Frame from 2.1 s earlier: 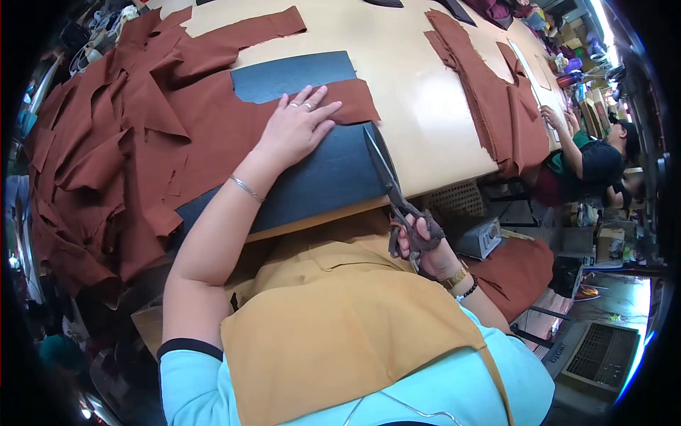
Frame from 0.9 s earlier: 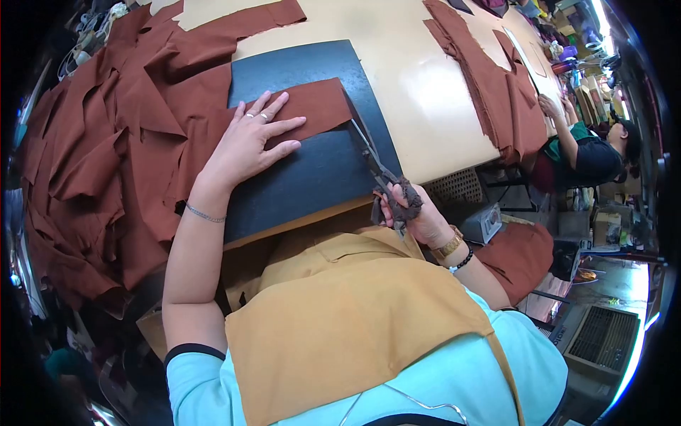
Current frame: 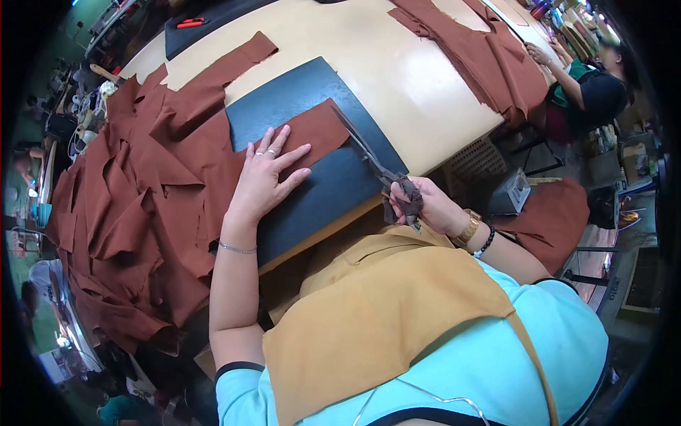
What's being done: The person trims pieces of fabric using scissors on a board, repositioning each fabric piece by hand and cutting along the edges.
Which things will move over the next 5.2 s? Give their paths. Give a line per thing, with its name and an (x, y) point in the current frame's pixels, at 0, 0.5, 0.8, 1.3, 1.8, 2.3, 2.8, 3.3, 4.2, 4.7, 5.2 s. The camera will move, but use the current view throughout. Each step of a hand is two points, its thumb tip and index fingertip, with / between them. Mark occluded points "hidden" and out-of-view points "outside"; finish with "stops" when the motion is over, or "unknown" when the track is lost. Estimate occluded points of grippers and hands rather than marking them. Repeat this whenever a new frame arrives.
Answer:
large scissors with cloth-wrapped handles: (381, 171) (382, 170) (381, 171) (379, 160) (427, 84) (428, 84) (425, 85) (394, 157) (361, 175) (362, 178) (376, 178)
rust-brown fabric panel: (202, 144) (202, 143) (202, 142) (199, 143) (197, 144) (300, 104) (228, 106) (233, 114) (254, 120) (253, 118) (251, 109)
right hand: (393, 186)/(390, 199) (389, 184)/(388, 198) (389, 190)/(388, 202) (387, 182)/(391, 194) (425, 106)/(422, 113) (425, 102)/(422, 107) (426, 103)/(419, 106) (423, 163)/(414, 181) (389, 189)/(390, 202) (386, 197)/(384, 206) (405, 195)/(399, 203)

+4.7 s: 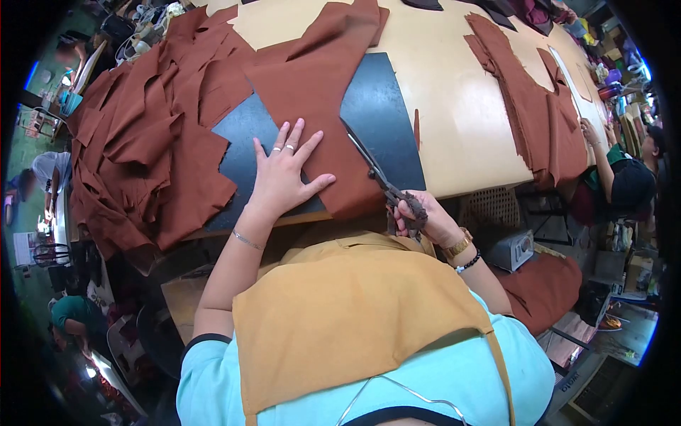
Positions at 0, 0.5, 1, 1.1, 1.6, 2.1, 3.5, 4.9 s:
large scissors with cloth-wrapped handles: (382, 178) (395, 183) (437, 95) (427, 75) (319, 27) (448, 63) (381, 194) (385, 195)
rust-brown fabric panel: (303, 85) (304, 76) (264, 92) (262, 97) (259, 95) (274, 87) (278, 100) (288, 101)
left hand: (331, 179)/(319, 134) (321, 106)/(306, 79) (287, 143)/(252, 117) (280, 153)/(245, 128) (280, 155)/(246, 127) (297, 141)/(275, 104) (306, 175)/(285, 122) (334, 177)/(303, 129)
right hand: (397, 203)/(392, 211) (415, 208)/(406, 214) (444, 107)/(436, 123) (420, 87)/(421, 102) (329, 46)/(336, 42) (453, 78)/(449, 92) (408, 217)/(410, 223) (406, 218)/(405, 225)

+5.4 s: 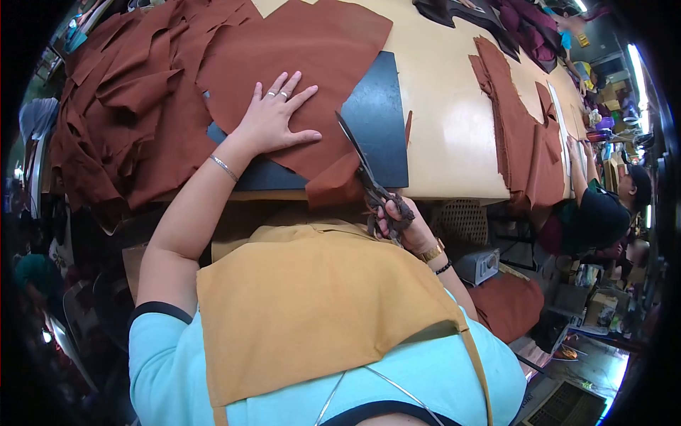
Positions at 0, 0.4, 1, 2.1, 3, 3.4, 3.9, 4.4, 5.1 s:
rust-brown fabric panel: (290, 79) (288, 81) (282, 88) (280, 104) (280, 111) (281, 111) hidden hidden (288, 109)
right hand: (389, 200)/(382, 211) (388, 194)/(382, 207) (386, 197)/(382, 210) (382, 189)/(374, 203) (386, 193)/(377, 203) (382, 191)/(374, 197) (381, 184)/(375, 197) (380, 190)/(374, 204) (382, 185)/(374, 199)

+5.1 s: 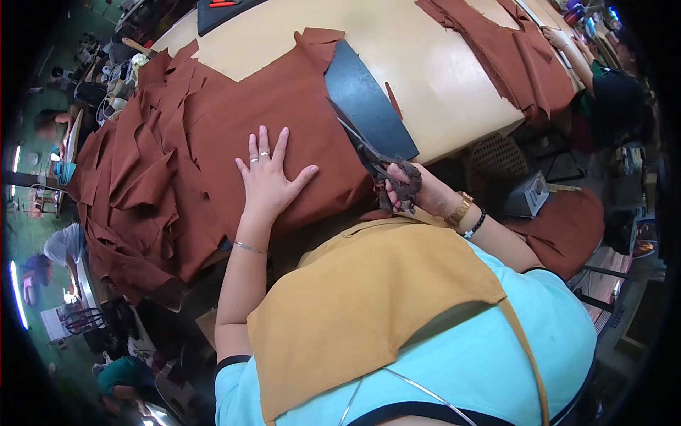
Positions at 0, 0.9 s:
left hand: (313, 170)/(284, 130) (322, 188)/(289, 145)

